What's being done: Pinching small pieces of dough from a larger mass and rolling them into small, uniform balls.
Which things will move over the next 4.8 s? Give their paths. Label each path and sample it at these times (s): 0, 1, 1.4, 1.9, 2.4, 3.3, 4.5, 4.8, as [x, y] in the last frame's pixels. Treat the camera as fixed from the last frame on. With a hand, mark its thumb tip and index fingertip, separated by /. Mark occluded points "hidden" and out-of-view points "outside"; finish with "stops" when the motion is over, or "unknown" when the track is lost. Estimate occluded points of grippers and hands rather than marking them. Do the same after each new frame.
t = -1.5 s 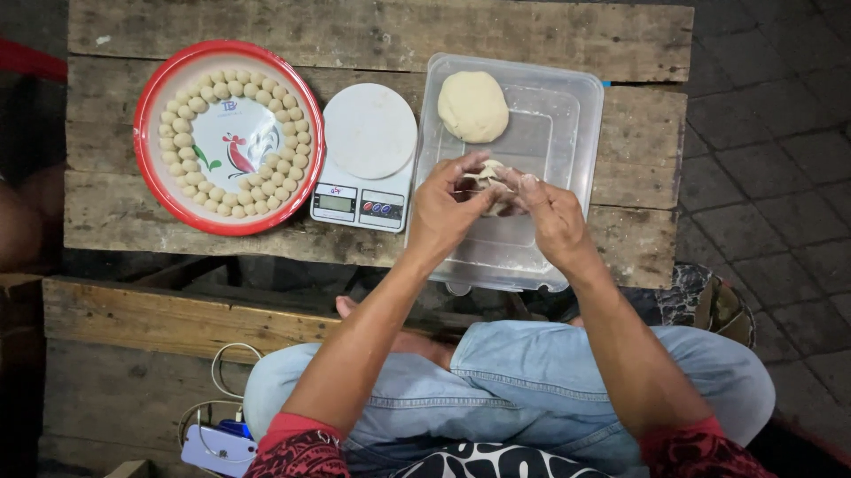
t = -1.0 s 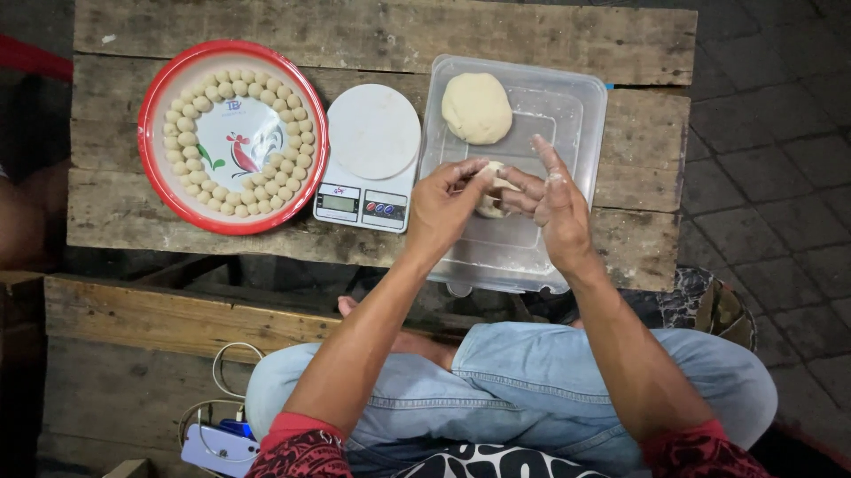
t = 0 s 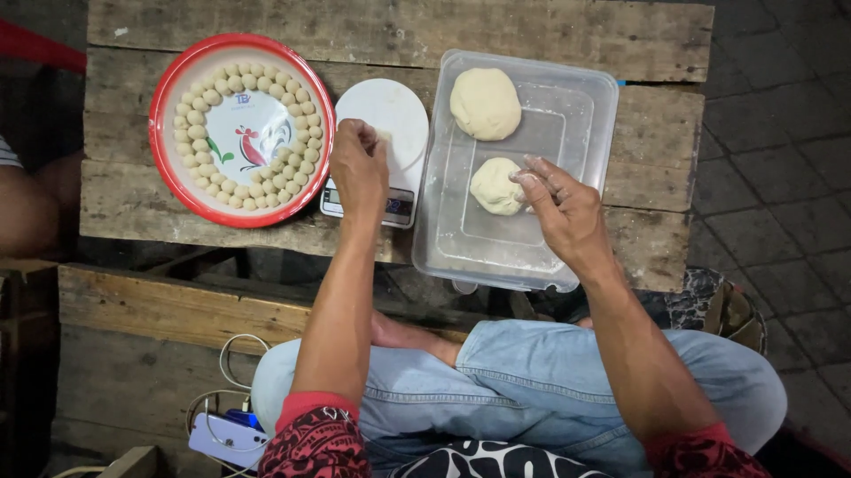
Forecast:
small dough piece: [382, 138] [465, 151] [511, 174] [519, 189] [522, 181] [521, 183] hidden hidden
left hand: [381, 144]/[372, 132] [464, 160]/[456, 151] [507, 187]/[503, 173] [508, 181]/[501, 173] [522, 178]/[517, 181] [515, 175]/[519, 174] [545, 217]/[559, 190] [518, 211]/[521, 177]
right hand: [524, 177]/[528, 158] [505, 193]/[517, 162] [518, 192]/[527, 166] [525, 193]/[527, 183] [526, 186]/[535, 173] [525, 184]/[532, 171] [546, 191]/[537, 141] [502, 278]/[517, 180]

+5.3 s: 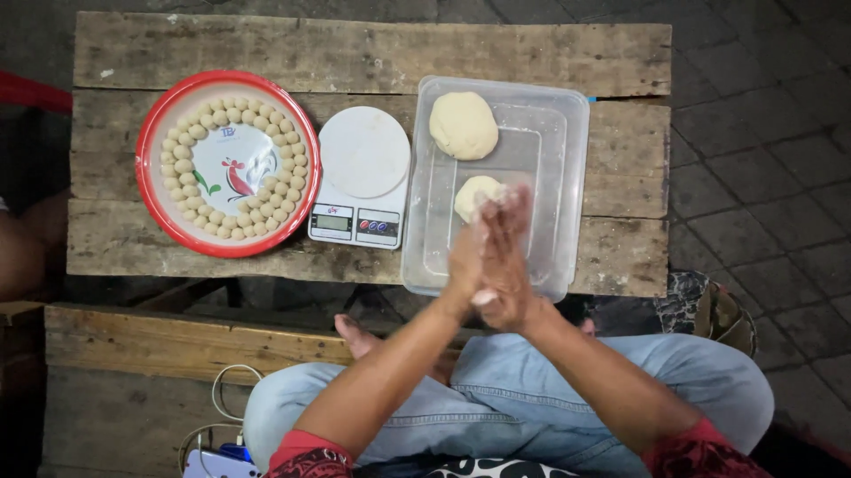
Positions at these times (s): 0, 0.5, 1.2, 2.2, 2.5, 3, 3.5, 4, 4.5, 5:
left hand: [496, 216]/[503, 235] [513, 241]/[519, 219] [529, 244]/[552, 249] [454, 240]/[476, 250] [465, 264]/[464, 247] [571, 183]/[572, 155] [596, 214]/[607, 214] [461, 175]/[510, 135] [507, 209]/[532, 200] [472, 203]/[478, 200]
right hand: [473, 300]/[482, 220] [481, 285]/[495, 213] [522, 236]/[545, 162] [539, 280]/[550, 265] outside outside [623, 310]/[614, 170] [450, 308]/[466, 204] [489, 221]/[514, 139] [557, 243]/[574, 160]

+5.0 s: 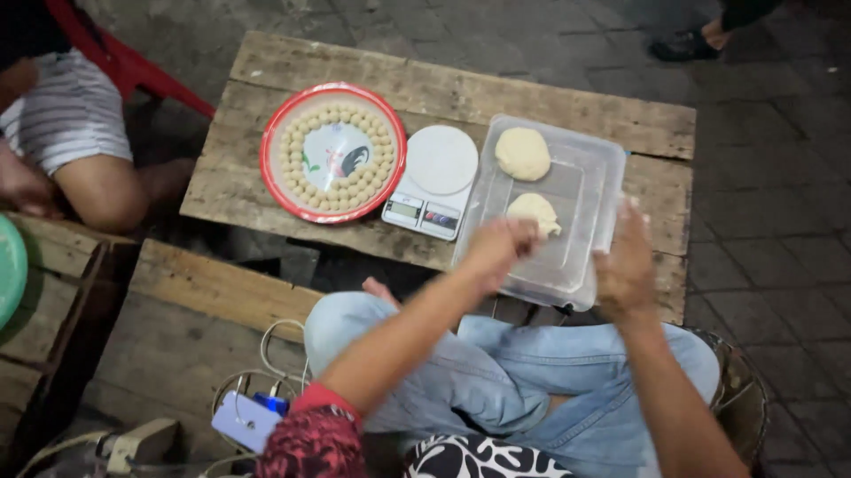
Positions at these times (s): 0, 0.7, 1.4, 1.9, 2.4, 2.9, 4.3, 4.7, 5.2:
small dough piece: hidden hidden hidden hidden hidden [553, 241] [552, 254] [574, 267] [560, 239]
left hand: [537, 230]/[541, 229] [311, 184]/[321, 173] [309, 188]/[323, 183] [338, 185]/[338, 170] [521, 246]/[532, 212] [526, 247]/[540, 215] [535, 244]/[544, 235] [527, 251]/[540, 237] [542, 243]/[537, 220]
right hand: [606, 249]/[620, 195] [616, 256]/[617, 243] [614, 249]/[615, 244] [586, 251]/[597, 246] [543, 242]/[560, 225] [544, 241]/[559, 224] [544, 256]/[551, 248] [572, 265]/[576, 256] [582, 254]/[565, 236]

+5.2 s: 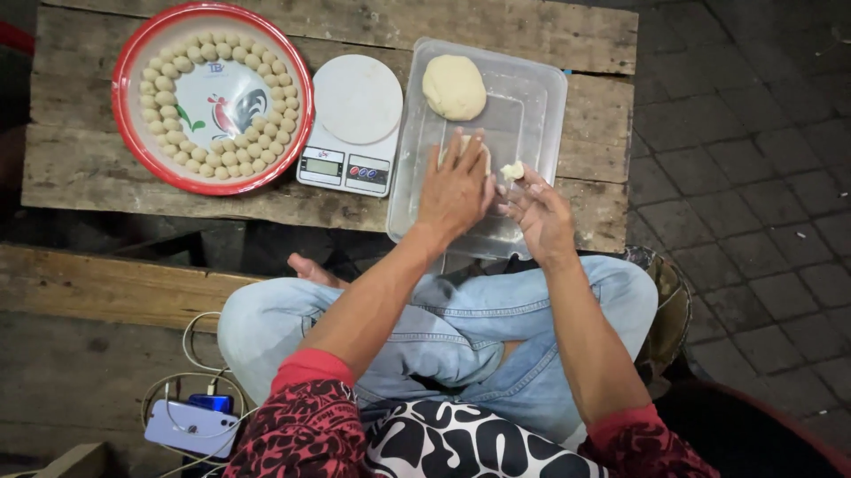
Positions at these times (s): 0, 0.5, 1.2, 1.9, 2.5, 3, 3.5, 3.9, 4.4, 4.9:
smaller dough lump: [475, 154] [475, 156] [475, 158] [475, 158] [464, 161] [472, 162] [471, 192] [480, 185] [472, 181] [483, 172]
small dough piece: [512, 170] [510, 163] [464, 145] [365, 110] [375, 117] stops
left hand: [493, 178]/[485, 150] [506, 171]/[501, 141] [480, 154]/[472, 140] [360, 109]/[359, 96] [445, 236]/[438, 223] [438, 235]/[439, 225] [438, 238]/[440, 225] [439, 238]/[438, 225] [455, 249]/[448, 227] [451, 226]/[454, 214]
right hand: [537, 189]/[518, 168] [540, 196]/[512, 160] [537, 187]/[536, 157] [512, 186]/[524, 172] [449, 196]/[445, 169] [460, 163]/[481, 142] [456, 200]/[460, 177] [467, 187]/[486, 168] [456, 177]/[457, 165] [477, 182]/[495, 145]

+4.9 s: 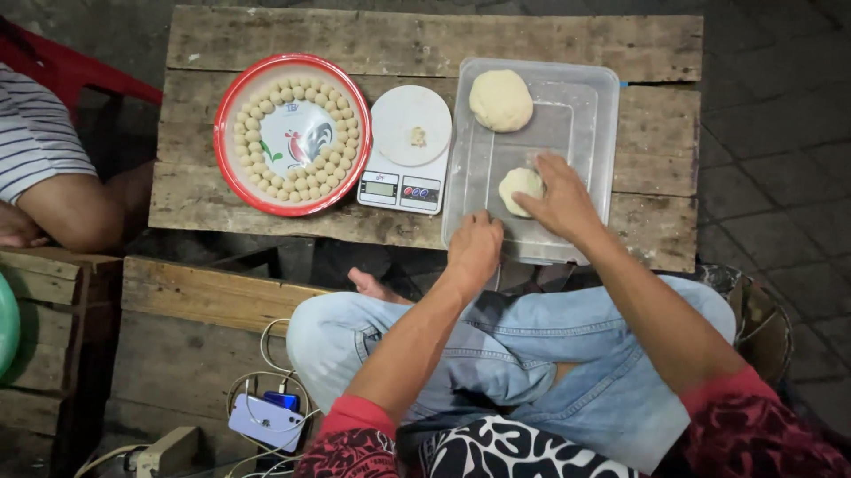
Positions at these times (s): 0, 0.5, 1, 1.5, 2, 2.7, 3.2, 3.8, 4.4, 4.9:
small dough piece: [418, 137] [418, 137] [418, 137] [418, 137] [418, 137] [416, 146] [504, 186] [521, 183] [524, 177] [539, 176]
left hand: [489, 245]/[492, 232] [507, 271]/[513, 233] [504, 208]/[491, 192] [507, 201]/[502, 192] [503, 211]/[501, 203] [423, 152]/[415, 139] [506, 190]/[499, 180] [520, 180]/[521, 168] [519, 181]/[522, 168] [514, 183]/[507, 160]
right hand: [515, 201]/[535, 161] [517, 217]/[529, 167] [515, 213]/[525, 168] [510, 213]/[513, 180] [520, 194]/[517, 175] [530, 188]/[541, 148] [506, 197]/[510, 171] [534, 186]/[530, 176] [525, 189]/[535, 166] [544, 176]/[543, 171]

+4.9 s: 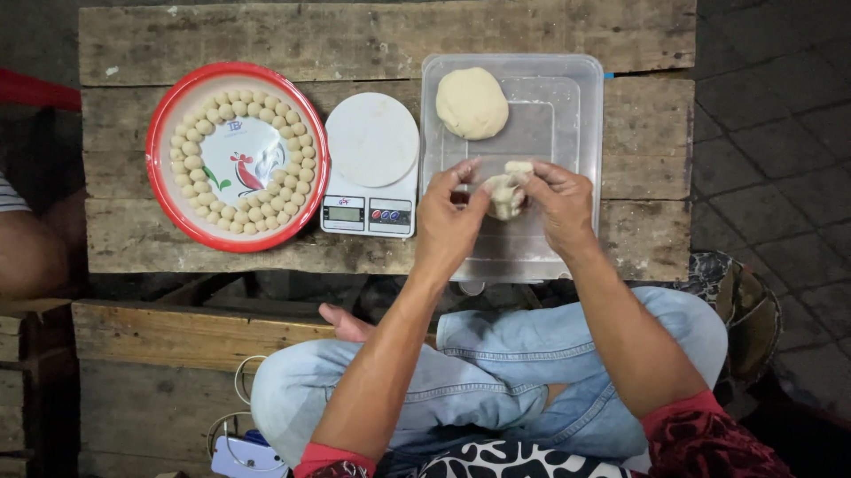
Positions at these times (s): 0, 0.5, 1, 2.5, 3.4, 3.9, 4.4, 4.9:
small dough piece: [519, 169] [504, 172] [504, 183] [497, 183] [500, 178] [496, 188] [497, 177] [495, 176]
left hand: [488, 190]/[479, 162] [483, 180]/[487, 166] [496, 187]/[494, 173] [496, 190]/[494, 175] [497, 184]/[491, 175] [489, 178]/[490, 179] [495, 183]/[486, 174] [496, 182]/[484, 173]
right hand: [523, 173]/[522, 166] [508, 181]/[509, 167] [509, 186]/[516, 171] [505, 186]/[509, 170] [501, 185]/[508, 171] [507, 194]/[508, 186] [504, 183]/[510, 172] [494, 190]/[499, 186]

